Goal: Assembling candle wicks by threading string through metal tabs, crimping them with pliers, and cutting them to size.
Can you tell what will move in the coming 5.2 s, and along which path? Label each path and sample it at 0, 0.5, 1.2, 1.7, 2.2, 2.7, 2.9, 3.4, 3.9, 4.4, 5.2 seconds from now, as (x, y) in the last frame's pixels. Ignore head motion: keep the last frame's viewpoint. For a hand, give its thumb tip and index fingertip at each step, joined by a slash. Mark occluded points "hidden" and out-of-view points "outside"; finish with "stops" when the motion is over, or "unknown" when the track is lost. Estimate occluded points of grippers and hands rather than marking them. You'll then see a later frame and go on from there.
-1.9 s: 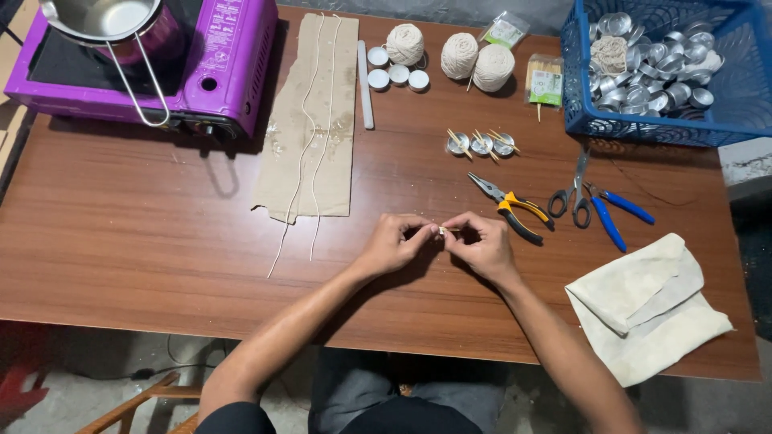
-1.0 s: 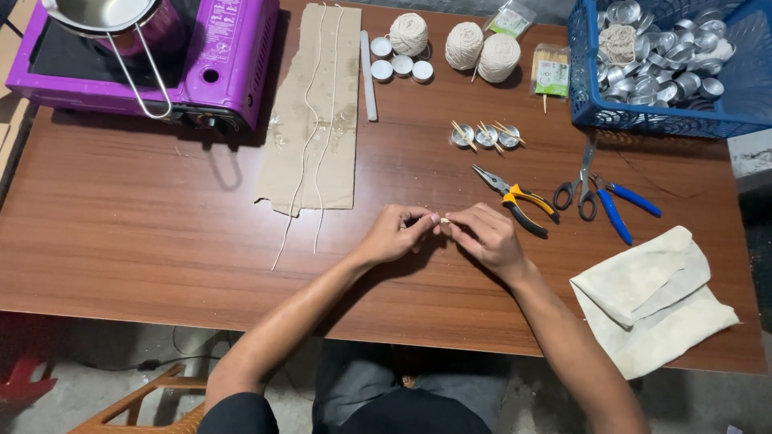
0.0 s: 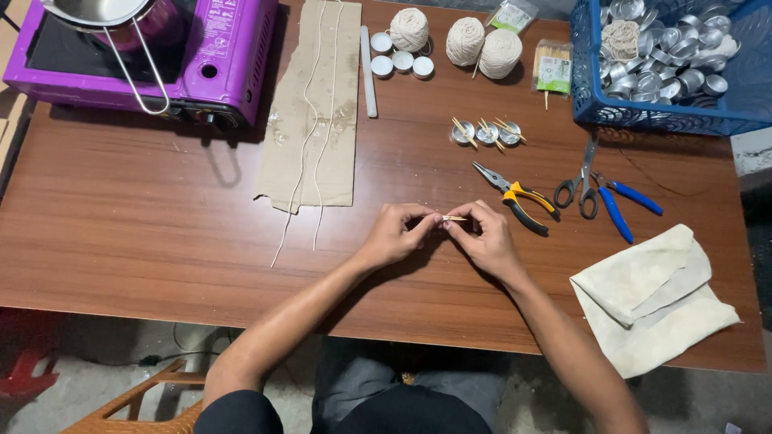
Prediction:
pair of toothpicks with short wick: (450, 217) (447, 219) (449, 218) (437, 194) (435, 192) (425, 180) (407, 164) (403, 162) (413, 171) (419, 187) (436, 128)
aluminium tealight cup: hidden hidden hidden hidden hidden (659, 64) (519, 96) (435, 133) stops
left hand: (439, 216)/(445, 220) (442, 221)/(447, 221) (444, 218)/(450, 220) (423, 196)/(432, 204) (421, 196)/(430, 207) (413, 185)/(421, 198) (397, 174)/(409, 182) (392, 171)/(403, 179) (401, 176)/(411, 184) (410, 188)/(419, 192) (393, 171)/(406, 184)
right hand: (449, 224)/(448, 216) (452, 216)/(447, 216) (452, 215)/(448, 215) (542, 147)/(542, 141) (618, 67)/(638, 92) (664, 58)/(662, 54) (520, 117)/(518, 109) (440, 146)/(436, 140) (428, 165)/(424, 151) (429, 188)/(428, 185) (454, 141)/(454, 139)

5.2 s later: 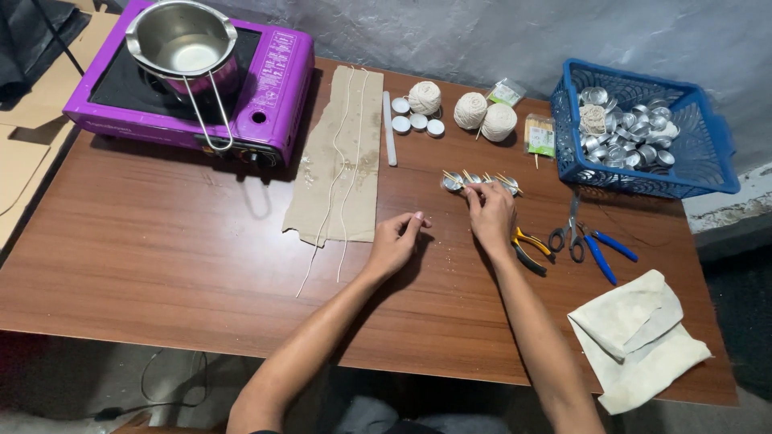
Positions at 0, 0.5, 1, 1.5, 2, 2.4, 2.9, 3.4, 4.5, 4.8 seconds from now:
black-handled scissors: (571, 225) (571, 225) (571, 225) (571, 225) (571, 225) (571, 225) (571, 225) (571, 228) (393, 281) (386, 282)
left hand: (418, 214)/(428, 227) (423, 215)/(433, 229) (423, 215)/(431, 230) (423, 227)/(437, 228) (406, 253)/(409, 262) (430, 257)/(431, 249) (337, 287)/(335, 286) (342, 289)/(335, 282) (334, 283)/(334, 285) (334, 283)/(334, 285)
right hand: (468, 192)/(468, 190) (467, 190)/(468, 189) (463, 190)/(465, 187) (477, 215)/(479, 212) (552, 306)/(552, 302) (541, 318)/(546, 310) (562, 275)/(567, 269) (558, 244)/(576, 255) (409, 290)/(418, 303) (402, 294)/(409, 301)

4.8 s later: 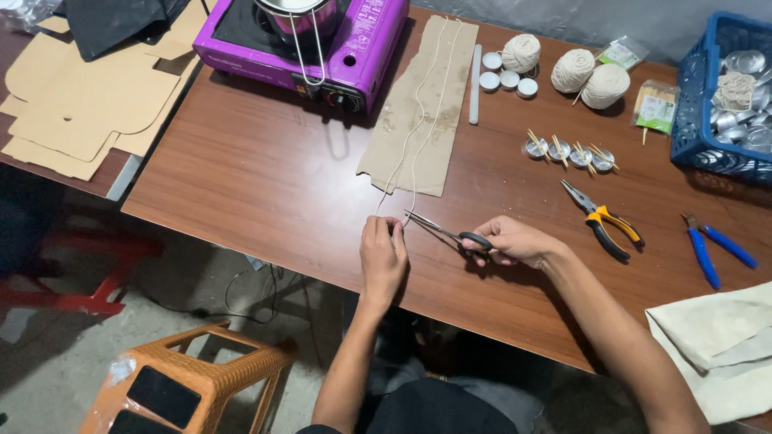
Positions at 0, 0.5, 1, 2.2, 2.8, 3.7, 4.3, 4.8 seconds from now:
black-handled scissors: (448, 234) (446, 233) (445, 235) (545, 229) (545, 215) stops
short white wick piece: hidden hidden hidden (489, 216) (527, 241) (539, 212) (536, 213) (533, 217)
left hand: (398, 225)/(398, 228) (398, 226)/(398, 228) (400, 227)/(398, 230) (480, 221)/(479, 222) (515, 235)/(516, 236) (542, 219)/(551, 202) (531, 213)/(528, 213) (530, 219)/(529, 214)
right hand: (462, 246)/(468, 255) (462, 248)/(468, 253) (462, 251)/(468, 255) (550, 257)/(565, 252) (539, 246)/(535, 243) (540, 213)/(540, 213) stops

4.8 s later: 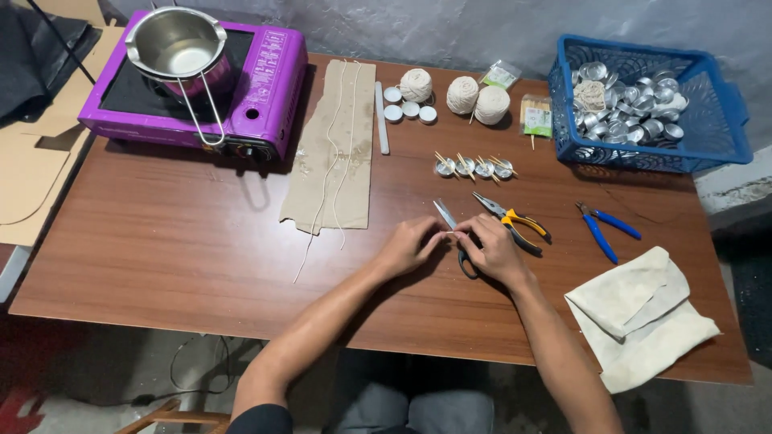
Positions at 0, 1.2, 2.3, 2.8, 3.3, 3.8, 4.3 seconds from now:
short white wick piece: (449, 233) (443, 225) (443, 225) (444, 225) (443, 224) (434, 213) (438, 209)
pair of wooden toothpicks: hidden hidden hidden hidden (531, 137) (463, 208) (456, 220)
left hand: (446, 235)/(445, 230) (437, 224)/(435, 223) (435, 225)/(434, 223) (435, 225)/(434, 224) (435, 222)/(434, 222) (427, 213)/(428, 213) (439, 228)/(440, 228)
right hand: (455, 233)/(457, 231) (538, 146)/(538, 145) (530, 134)/(532, 136) (533, 134)/(534, 138) (535, 146)/(532, 149) (475, 216)/(479, 214) (466, 225)/(470, 225)

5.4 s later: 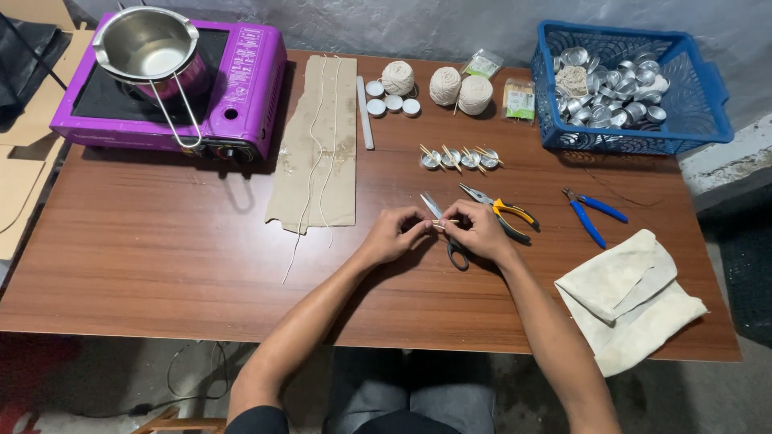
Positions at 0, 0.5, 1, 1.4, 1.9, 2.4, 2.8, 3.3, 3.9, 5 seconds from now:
short white wick piece: (437, 224) (432, 216) (433, 216) (434, 222) (434, 219) (434, 218) (457, 203) (453, 207) stops
pair of wooden toothpicks: (440, 227) (436, 218) (441, 213) (437, 221) (438, 218) (436, 216) (438, 206) stops
left hand: (432, 224)/(433, 224) (427, 216)/(428, 217) (426, 219)/(429, 218) (429, 220)/(433, 212) (424, 216)/(431, 214) (426, 216)/(428, 215) stops
right hand: (442, 222)/(443, 221) (436, 221)/(438, 218) (450, 213)/(453, 214) (444, 221)/(444, 221) (444, 220)/(445, 219) (443, 218)/(445, 219) (459, 203)/(466, 207) (456, 208)/(461, 210) stops

